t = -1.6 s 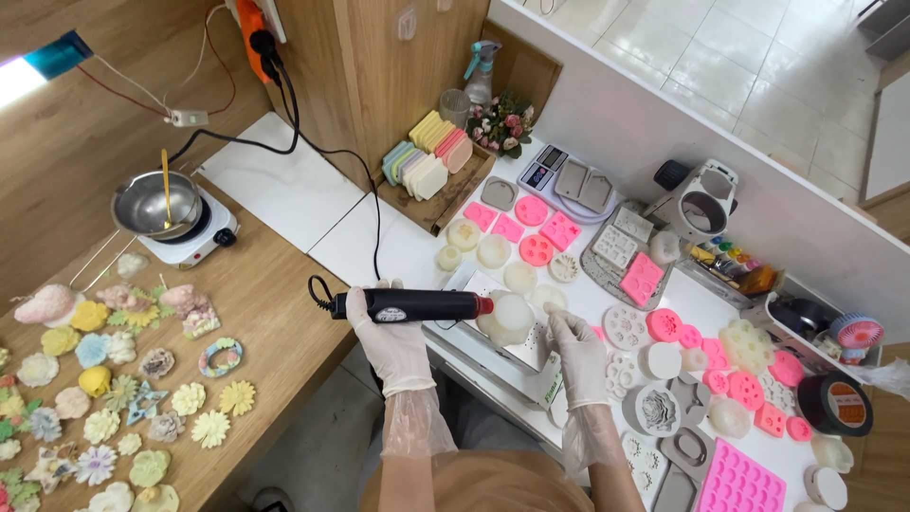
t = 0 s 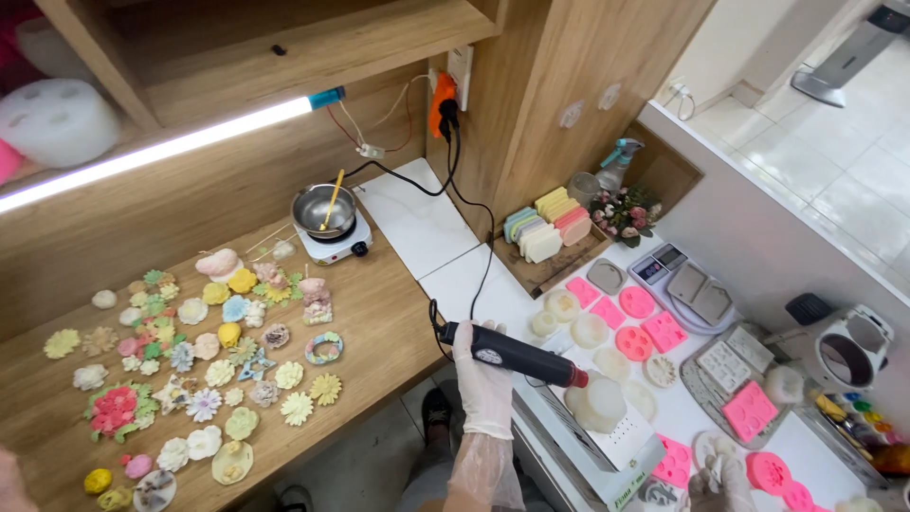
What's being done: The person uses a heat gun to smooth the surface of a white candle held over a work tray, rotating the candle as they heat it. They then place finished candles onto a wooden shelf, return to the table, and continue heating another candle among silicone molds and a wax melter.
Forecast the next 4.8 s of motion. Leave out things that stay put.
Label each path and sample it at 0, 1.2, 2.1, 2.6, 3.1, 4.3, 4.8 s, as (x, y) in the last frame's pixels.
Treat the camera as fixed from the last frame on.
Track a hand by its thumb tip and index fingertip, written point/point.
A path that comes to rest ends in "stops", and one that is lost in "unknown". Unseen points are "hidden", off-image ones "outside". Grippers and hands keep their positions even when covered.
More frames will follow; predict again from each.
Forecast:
black heat gun with red nozzle: (515, 354) (507, 351) (501, 364) (507, 403) (505, 430) (520, 435) (522, 428)
left hand: (464, 326)/(473, 325) (462, 321)/(471, 322) (450, 335)/(463, 339) (449, 375)/(467, 378) (443, 420)/(463, 418) (458, 434)/(478, 435) (461, 425)/(482, 427)

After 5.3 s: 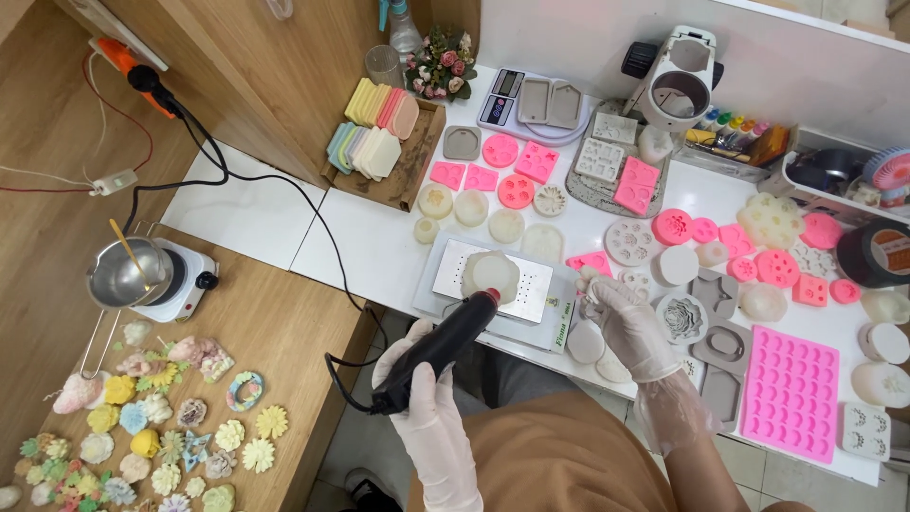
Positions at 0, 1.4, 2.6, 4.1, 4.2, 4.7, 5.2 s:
black heat gun with red nozzle: (439, 348) (429, 333) (389, 341) (512, 365) (507, 352) (510, 200) (468, 175)
small crumpled wiping tissue: (587, 282) (607, 283) (582, 279) (598, 285) (600, 285) (608, 284) (633, 289)
left hand: (426, 368)/(405, 346) (396, 349)/(394, 326) (347, 357)/(356, 338) (536, 396)/(507, 363) (531, 378)/(501, 345) (531, 204)/(510, 184) (472, 142)/(452, 141)
right hand: (601, 286)/(589, 280) (624, 287)/(609, 281) (595, 279)/(584, 279) (614, 289)/(598, 281) (616, 290)/(600, 281) (623, 290)/(606, 280) (645, 292)/(628, 283)

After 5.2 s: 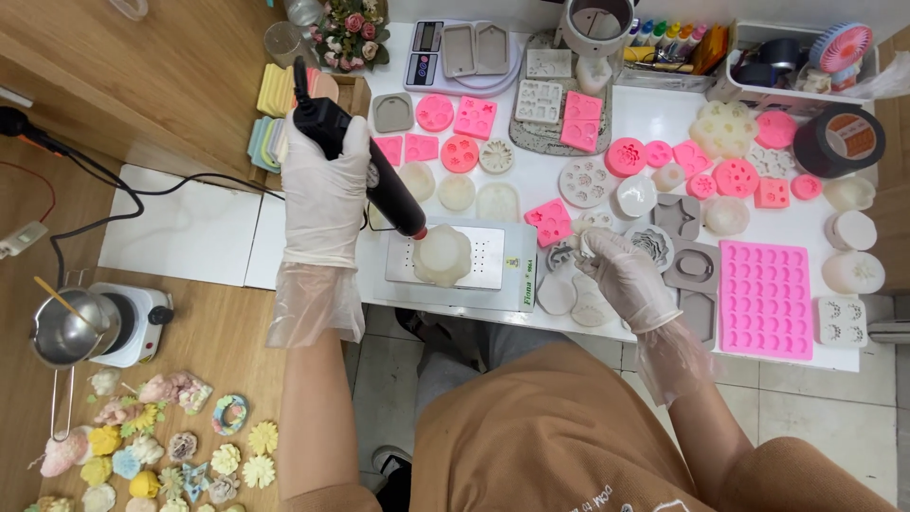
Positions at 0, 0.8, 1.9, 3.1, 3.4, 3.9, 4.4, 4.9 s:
black heat gun with red nozzle: (364, 164) (301, 320) (240, 311) (244, 336) stops
small crumpled wiping tissue: (583, 236) (533, 236) (517, 241) (476, 253) (447, 246) (437, 249) (420, 238) (466, 232)
left hand: (365, 124)/(345, 126) (216, 359)/(237, 337) (165, 340)/(194, 357) (464, 293)/(404, 229) (474, 276)/(385, 259) (467, 280)/(391, 254) (467, 285)/(395, 253) (468, 270)/(397, 236)
right hand: (595, 237)/(578, 231) (548, 235)/(539, 236) (525, 229)/(515, 224) (483, 256)/(475, 249) (443, 257)/(443, 234) (434, 255)/(431, 242) (423, 240)/(425, 231) (471, 236)/(469, 227)

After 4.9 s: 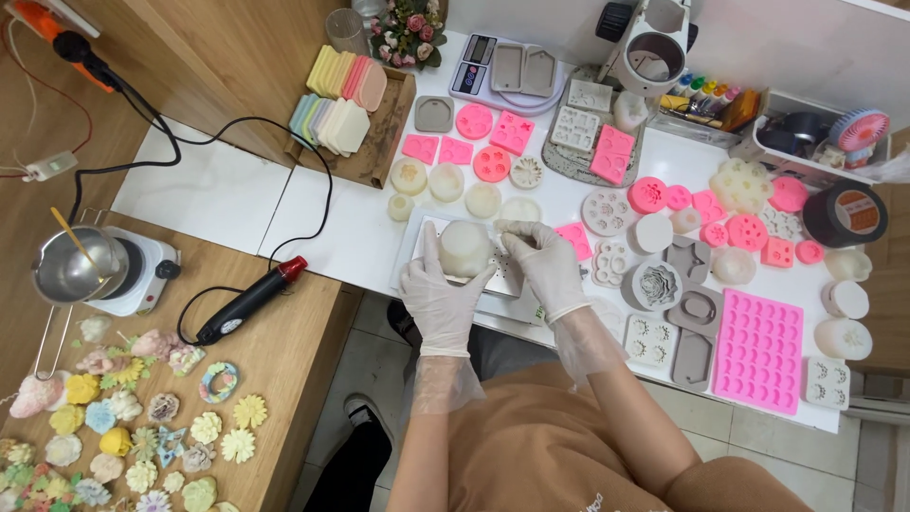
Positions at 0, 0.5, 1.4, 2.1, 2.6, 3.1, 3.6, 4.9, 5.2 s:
round translucent white flower mold: (465, 249) (469, 245) (476, 256) (479, 261) (484, 253) (488, 253) (485, 250) stops
small crumpled wiping tissue: (500, 233) (489, 264) (512, 253) (520, 269) (495, 286) (519, 266) (520, 262) (508, 256) (510, 251)
left hand: (496, 270)/(435, 224) (486, 267)/(449, 220) (495, 295)/(453, 234) (495, 295)/(481, 227) (482, 277)/(471, 223) (507, 277)/(474, 220) (512, 270)/(467, 221) stops
right hand: (505, 238)/(504, 229) (486, 264)/(496, 264) (505, 261)/(512, 252) (509, 275)/(522, 268) (489, 298)/(495, 290) (516, 270)/(524, 266) (519, 272)/(519, 261) (504, 260)/(511, 251) (506, 257)/(510, 249)

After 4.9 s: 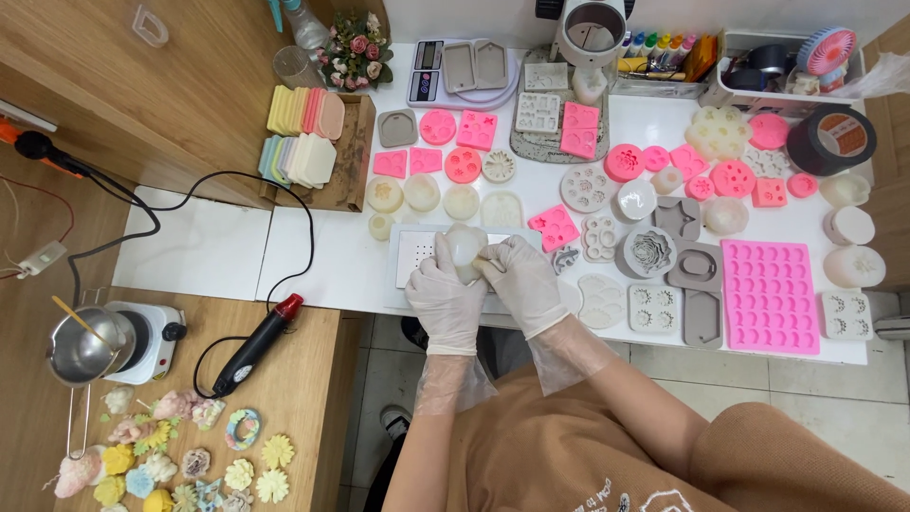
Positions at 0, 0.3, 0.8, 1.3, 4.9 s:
round translucent white flower mold: (465, 249) (463, 249) (465, 249) (438, 256) outside
left hand: (486, 277)/(435, 233) (485, 272)/(434, 233) (492, 269)/(435, 236) (411, 267)/(426, 243) unknown
right hand: (478, 265)/(484, 255) (479, 261)/(483, 253) (530, 236)/(534, 239) (579, 332)/(588, 334) outside

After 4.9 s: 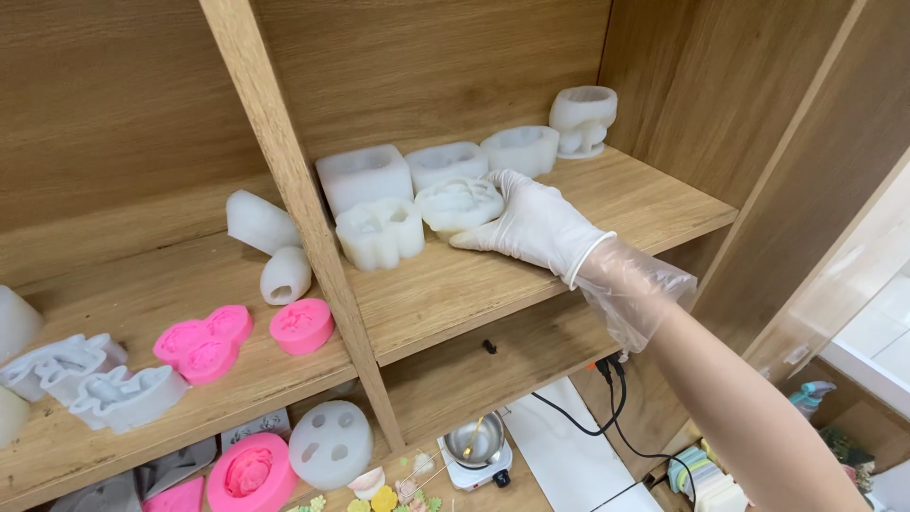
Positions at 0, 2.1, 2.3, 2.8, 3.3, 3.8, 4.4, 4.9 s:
translucent white heart-shaped mold: (262, 223) (262, 223) (262, 223) (247, 196) (521, 444) outside outside outside
right hand: (455, 247)/(492, 181) (606, 404)/(596, 368) (662, 445)/(644, 412) (714, 466)/(699, 435) outside outside outside outside

